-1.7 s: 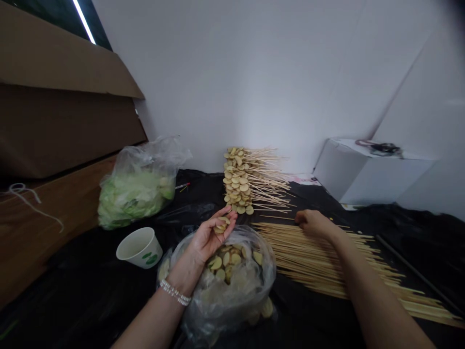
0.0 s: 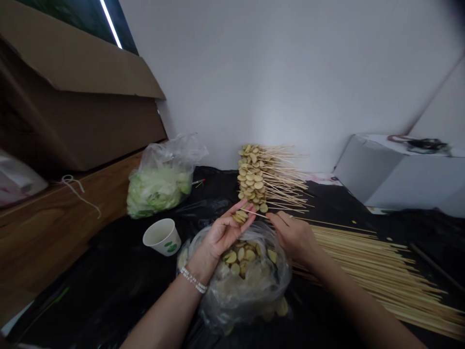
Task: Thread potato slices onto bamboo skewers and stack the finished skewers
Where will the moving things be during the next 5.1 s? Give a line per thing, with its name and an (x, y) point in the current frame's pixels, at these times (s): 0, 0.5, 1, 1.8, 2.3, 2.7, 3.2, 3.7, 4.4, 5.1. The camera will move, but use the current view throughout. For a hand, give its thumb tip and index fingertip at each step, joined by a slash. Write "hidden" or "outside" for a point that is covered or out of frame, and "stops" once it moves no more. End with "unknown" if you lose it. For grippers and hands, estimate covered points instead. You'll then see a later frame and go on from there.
bamboo skewer: (272, 219) (269, 221) (269, 222) (269, 220) (269, 221) (269, 221) (269, 222) (269, 225) (269, 226) (268, 229)
left hand: (239, 228)/(246, 202) (235, 207)/(239, 210) (237, 209)/(243, 206) (236, 212)/(235, 207) (233, 208)/(235, 205) (234, 208)/(233, 207) (234, 208)/(233, 207) (238, 209)/(236, 207) (243, 212)/(241, 210) (248, 214)/(246, 215)
right hand: (277, 226)/(266, 217) (276, 229)/(264, 219) (275, 229)/(265, 220) (276, 227)/(266, 217) (275, 228)/(265, 218) (275, 228)/(265, 218) (276, 228)/(265, 218) (276, 231)/(265, 222) (273, 231)/(268, 235) (270, 230)/(268, 238)

